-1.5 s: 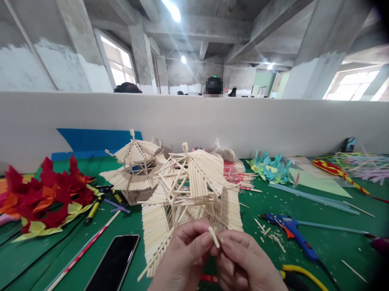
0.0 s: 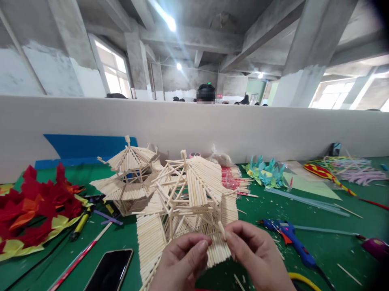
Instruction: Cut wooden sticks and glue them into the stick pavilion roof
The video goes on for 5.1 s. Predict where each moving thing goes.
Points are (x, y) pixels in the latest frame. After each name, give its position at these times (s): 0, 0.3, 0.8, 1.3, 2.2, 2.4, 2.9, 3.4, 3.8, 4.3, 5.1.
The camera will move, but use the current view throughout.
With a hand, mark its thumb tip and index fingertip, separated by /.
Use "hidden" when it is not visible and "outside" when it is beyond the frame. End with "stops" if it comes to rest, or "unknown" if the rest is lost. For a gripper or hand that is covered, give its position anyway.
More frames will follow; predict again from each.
short wooden stick: (222, 231) (216, 207) (208, 204) (207, 203) (206, 201) (208, 200) (206, 200) (206, 199) (208, 200) (206, 197) (206, 197)
left hand: (208, 244)/(207, 243) (205, 220)/(205, 217) (205, 211)/(206, 212) (207, 209)/(209, 211) (209, 209)/(211, 209) (209, 209)/(210, 210) (210, 209)/(210, 209) (208, 208)/(210, 214) (207, 209)/(209, 209) (205, 207)/(210, 212) (204, 208)/(208, 212)
right hand: (225, 235)/(225, 247) (220, 211)/(219, 220) (214, 205)/(217, 218) (212, 202)/(215, 213) (213, 201)/(217, 206) (215, 191)/(209, 190) (215, 203)/(204, 193) (214, 205)/(203, 194) (219, 204)/(208, 187) (211, 192)/(207, 195) (210, 192)/(207, 194)

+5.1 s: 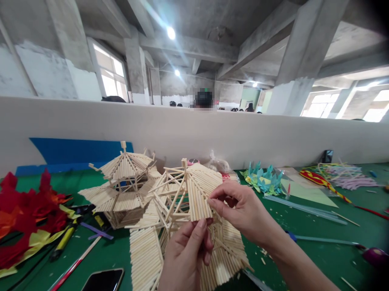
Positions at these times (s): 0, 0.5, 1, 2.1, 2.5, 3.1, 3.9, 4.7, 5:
right hand: (214, 204)/(210, 206) (213, 200)/(210, 204) (213, 201)/(211, 205) (218, 222)/(209, 206) (218, 222)/(208, 208) (218, 221)/(208, 207) (215, 220)/(208, 207) (213, 204)/(212, 210) (213, 202)/(213, 210)

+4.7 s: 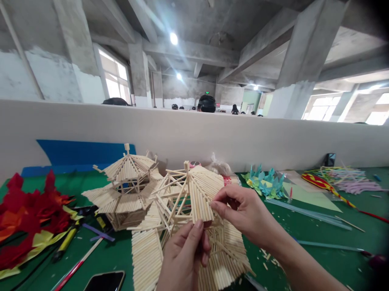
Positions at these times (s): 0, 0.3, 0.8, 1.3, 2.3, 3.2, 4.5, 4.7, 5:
left hand: (204, 223)/(210, 230) (204, 221)/(210, 231) (207, 222)/(210, 235) (206, 222)/(208, 235) (205, 222)/(209, 229) (206, 222)/(208, 229) (215, 227)/(210, 226) stops
right hand: (215, 206)/(215, 212) (215, 205)/(216, 212) (217, 223)/(211, 210) (216, 220)/(210, 212) (216, 223)/(209, 208) (218, 227)/(212, 214) (220, 228)/(212, 213) (225, 232)/(217, 210) (222, 228)/(212, 217)

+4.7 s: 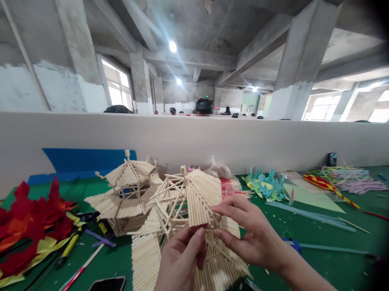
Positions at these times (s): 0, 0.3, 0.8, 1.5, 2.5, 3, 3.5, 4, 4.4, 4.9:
short wooden stick: (209, 219) (208, 219) (208, 218) (209, 217) (207, 216) (208, 217) (209, 219) (216, 223) (217, 222) (213, 225)
blue hot glue gun: (293, 247) (293, 247) (293, 247) (293, 247) (293, 247) (293, 247) (293, 247) (293, 247) (293, 250) (294, 210)
left hand: (207, 230)/(205, 229) (209, 231)/(207, 227) (209, 229)/(207, 227) (209, 231)/(207, 228) (201, 222)/(207, 233) (208, 229)/(208, 232) (213, 234)/(210, 231) (220, 229)/(214, 226) (221, 228)/(216, 226) (217, 228)/(215, 229)
right hand: (220, 235)/(212, 213) (217, 231)/(207, 220) (216, 229)/(207, 217) (213, 230)/(207, 207) (212, 227)/(205, 212) (214, 228)/(207, 214) (214, 229)/(207, 212) (308, 248)/(310, 244) (300, 256)/(301, 254) (300, 232)/(293, 226)

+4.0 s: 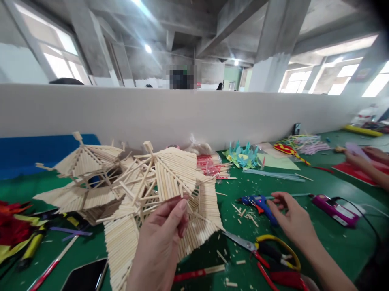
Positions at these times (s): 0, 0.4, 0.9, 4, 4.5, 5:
blue hot glue gun: (260, 205) (259, 204) (254, 172) (228, 184) (229, 179) (230, 176)
left hand: (188, 201)/(184, 199) (189, 200)/(187, 199) (186, 201)/(185, 202) (184, 200)/(184, 206) stops
right hand: (269, 201)/(271, 197) (264, 207)/(266, 206) (263, 190)/(259, 186) (243, 204)/(238, 196) unknown

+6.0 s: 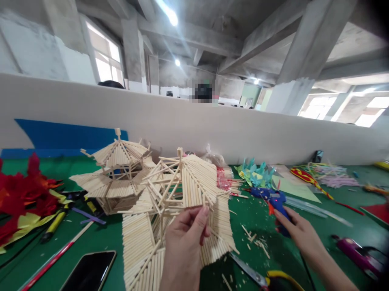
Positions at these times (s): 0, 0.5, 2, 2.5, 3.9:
blue hot glue gun: (274, 200) (266, 224) (268, 227) stops
left hand: (209, 208)/(207, 211) (208, 207)/(207, 212) (204, 212)/(203, 212) (201, 210)/(200, 214) (196, 208)/(199, 215)
right hand: (275, 211)/(274, 208) (263, 219)/(267, 207) (211, 208)/(201, 197) (210, 209)/(205, 191) (209, 208)/(201, 198)

